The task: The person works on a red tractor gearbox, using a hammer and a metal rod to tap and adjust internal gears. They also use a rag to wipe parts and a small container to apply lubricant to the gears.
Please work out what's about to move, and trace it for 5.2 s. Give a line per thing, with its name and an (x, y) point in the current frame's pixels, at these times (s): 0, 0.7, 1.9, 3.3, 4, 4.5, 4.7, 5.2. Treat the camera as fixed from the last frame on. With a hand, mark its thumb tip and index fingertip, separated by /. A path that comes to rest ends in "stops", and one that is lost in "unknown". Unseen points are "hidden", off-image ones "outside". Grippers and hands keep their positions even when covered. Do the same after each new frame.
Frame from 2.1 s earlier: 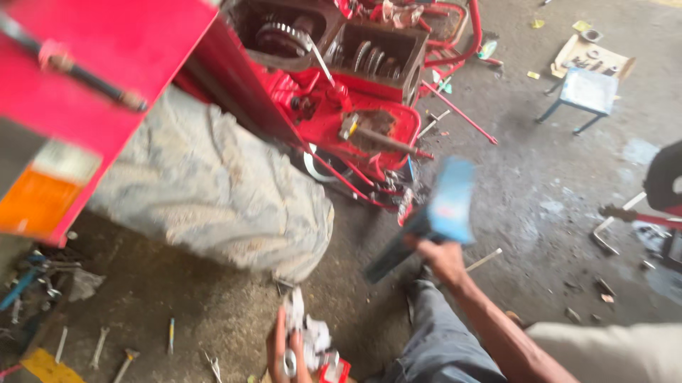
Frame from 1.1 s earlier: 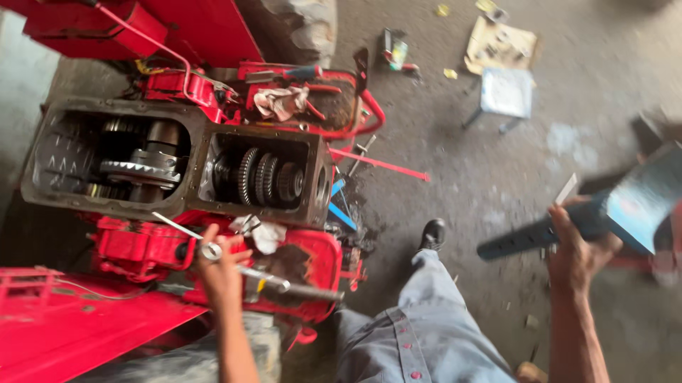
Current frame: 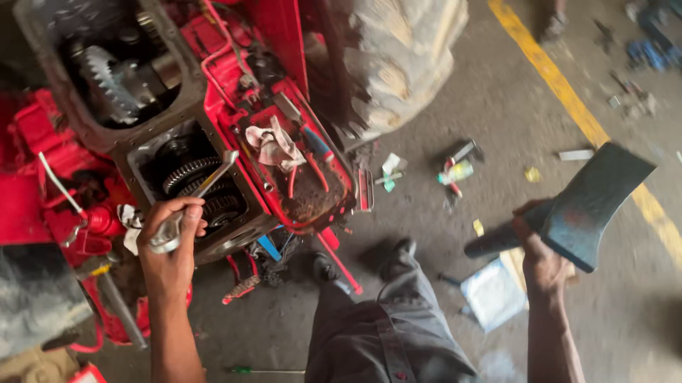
blue metal jack-stand post with curved saddle: (554, 218) (449, 101) (257, 55) (234, 62) (172, 37) (107, 11) outside (54, 100)
silver ring spanner: (199, 194) (211, 204) (100, 176) (148, 178) (145, 167) (157, 165) (151, 163) hidden
left hand: (193, 210)/(195, 204) (176, 202)/(182, 210) (99, 160)/(103, 171) (150, 173)/(144, 171) (151, 164)/(138, 170) (168, 173)/(154, 163) (150, 181)/(129, 164) (103, 179)/(119, 171)
right hand: (517, 230)/(523, 220) (440, 122)/(433, 110) (258, 84)/(242, 63) (243, 93)/(223, 78) (53, 172)/(18, 161) (107, 25)/(77, 7) (53, 25)/(16, 3) (72, 133)/(33, 119)

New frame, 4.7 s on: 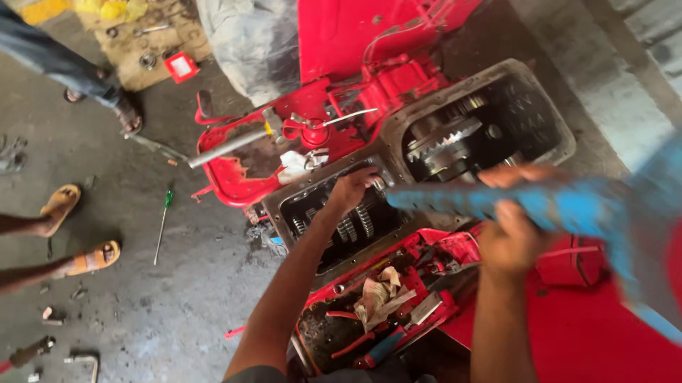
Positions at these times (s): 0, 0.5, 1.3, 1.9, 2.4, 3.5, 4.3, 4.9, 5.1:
blue metal jack-stand post with curved saddle: (554, 207) (430, 179) (401, 196) (407, 240) (436, 277) (532, 266) (541, 238) (393, 114) (389, 135)
silver ring spanner: (378, 184) hidden hidden hidden hidden (358, 162) (362, 167) hidden hidden
left hand: (361, 182)/(377, 166) (363, 157)/(371, 161) (351, 155)/(371, 136) (410, 184)/(424, 189) (362, 192)/(361, 170) (371, 163)/(365, 167) (369, 171)/(370, 159) (344, 153)/(353, 151) (342, 118)/(355, 118)
right hand: (505, 207)/(525, 179) (400, 187)/(412, 162) (386, 144)/(374, 153) (399, 189)/(398, 172) (447, 256)/(436, 263) (674, 264)/(597, 267) (641, 194)/(588, 211) (376, 15)/(365, 48) (367, 54)/(357, 75)

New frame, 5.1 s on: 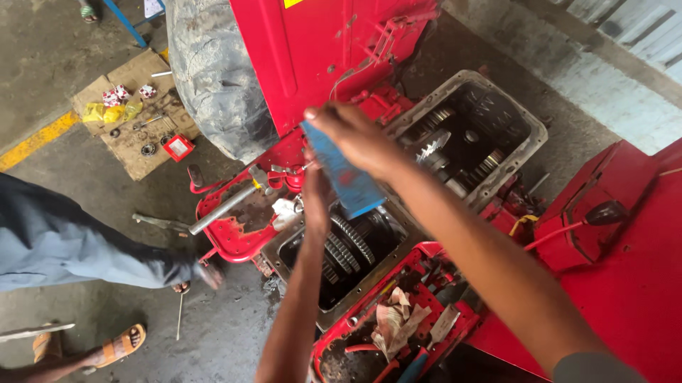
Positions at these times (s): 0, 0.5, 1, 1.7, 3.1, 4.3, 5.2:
blue metal jack-stand post with curved saddle: (343, 170) (330, 201) (372, 242) (398, 272) (550, 349) (477, 257) (326, 144)
silver ring spanner: hidden hidden hidden hidden (356, 219) (334, 202) hidden
left hand: (312, 163)/(326, 160) (282, 131)/(323, 133) (323, 179)/(350, 174) (360, 205)/(402, 213) (368, 216)/(359, 218) (341, 204)/(341, 197) (322, 179)/(328, 181)
right hand: (303, 110)/(303, 128) (299, 146)/(292, 140) (352, 200)/(343, 189) (381, 226)/(374, 219) (664, 364)/(609, 354) (547, 218)/(515, 236) (292, 67)/(285, 92)

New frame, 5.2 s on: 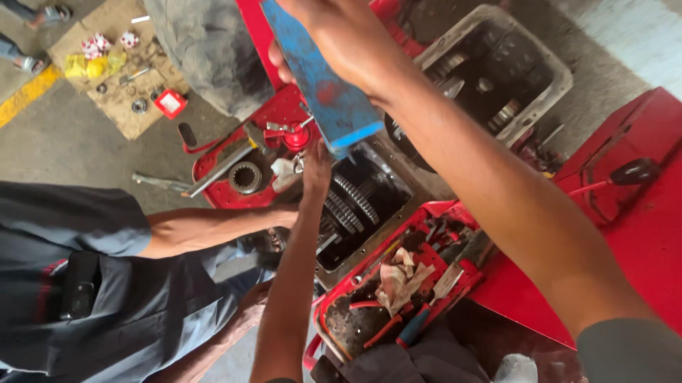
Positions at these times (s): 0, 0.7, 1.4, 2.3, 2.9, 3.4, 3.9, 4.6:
blue metal jack-stand post with curved saddle: (325, 90) (299, 124) (299, 116) (309, 121) (302, 148) (305, 155) (309, 157) (330, 177)
left hand: (322, 132)/(328, 134) (296, 117)/(312, 105) (229, 63)/(277, 58) (248, 82)/(264, 63) (242, 91)/(285, 95) (243, 96)/(282, 114) (248, 111)/(285, 113) (268, 122)/(306, 122)
right hand: outside/(274, 26) (246, 44)/(257, 67) (267, 51)/(260, 77) (291, 78)/(279, 78) (302, 80)/(277, 116) (301, 98)/(275, 121) (304, 109)/(283, 133) (329, 121)/(304, 146)

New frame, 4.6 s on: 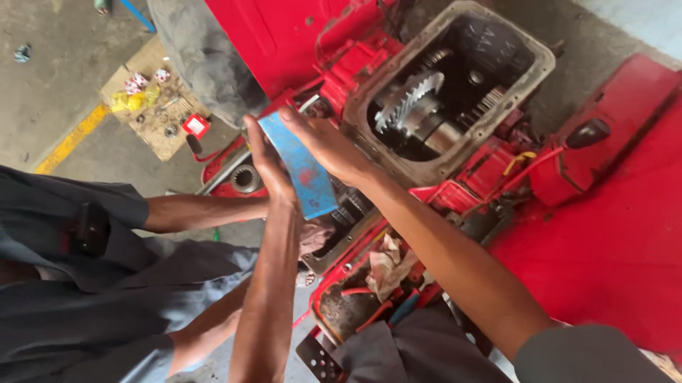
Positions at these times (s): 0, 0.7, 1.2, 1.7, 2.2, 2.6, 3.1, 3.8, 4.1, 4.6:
blue metal jack-stand post with curved saddle: (300, 168) (310, 179) (381, 138) (489, 207) (510, 208) (497, 197) (465, 178) (278, 61) (271, 99) (312, 136)
silver ring spanner: hidden hidden hidden (325, 160) (337, 133) (339, 138) (340, 150) hidden hidden hidden
left hand: (242, 124)/(277, 121) (258, 147)/(295, 134) (355, 174)/(352, 161) (345, 152)/(342, 163) (359, 135)/(355, 145) (355, 135)/(351, 144) (356, 151)/(355, 151) (345, 152)/(352, 141) (233, 94)/(265, 73) (232, 59)/(270, 70)
right hand: (286, 115)/(276, 142) (309, 139)/(293, 137) (395, 67)/(384, 68) (585, 158)/(516, 184) (618, 160)/(543, 191) (593, 141)/(527, 176) (540, 106)/(482, 137) outside/(229, 2) (243, 26)/(237, 47) (283, 76)/(268, 71)

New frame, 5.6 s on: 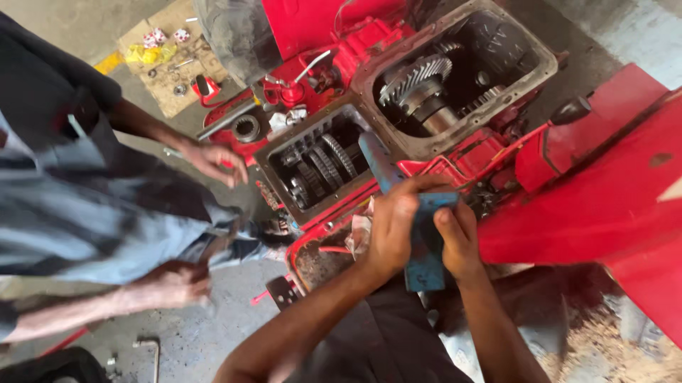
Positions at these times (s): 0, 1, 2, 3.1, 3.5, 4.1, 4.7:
blue metal jack-stand post with curved saddle: (410, 207) (497, 209) (439, 114) (278, 1) (280, 30) (279, 33) (282, 38)
silver ring spanner: hidden (337, 118) (342, 107) (357, 127) (344, 113) (349, 119) (355, 122)
left hand: (411, 200)/(433, 190) (354, 118)/(356, 124) (354, 107)/(357, 110) (334, 110)/(340, 105) outside (242, 17)/(257, 5) (249, 18)/outside
right hand: (439, 208)/(422, 193) (633, 220)/(556, 228) (518, 58)/(484, 84) outside outside outside outside

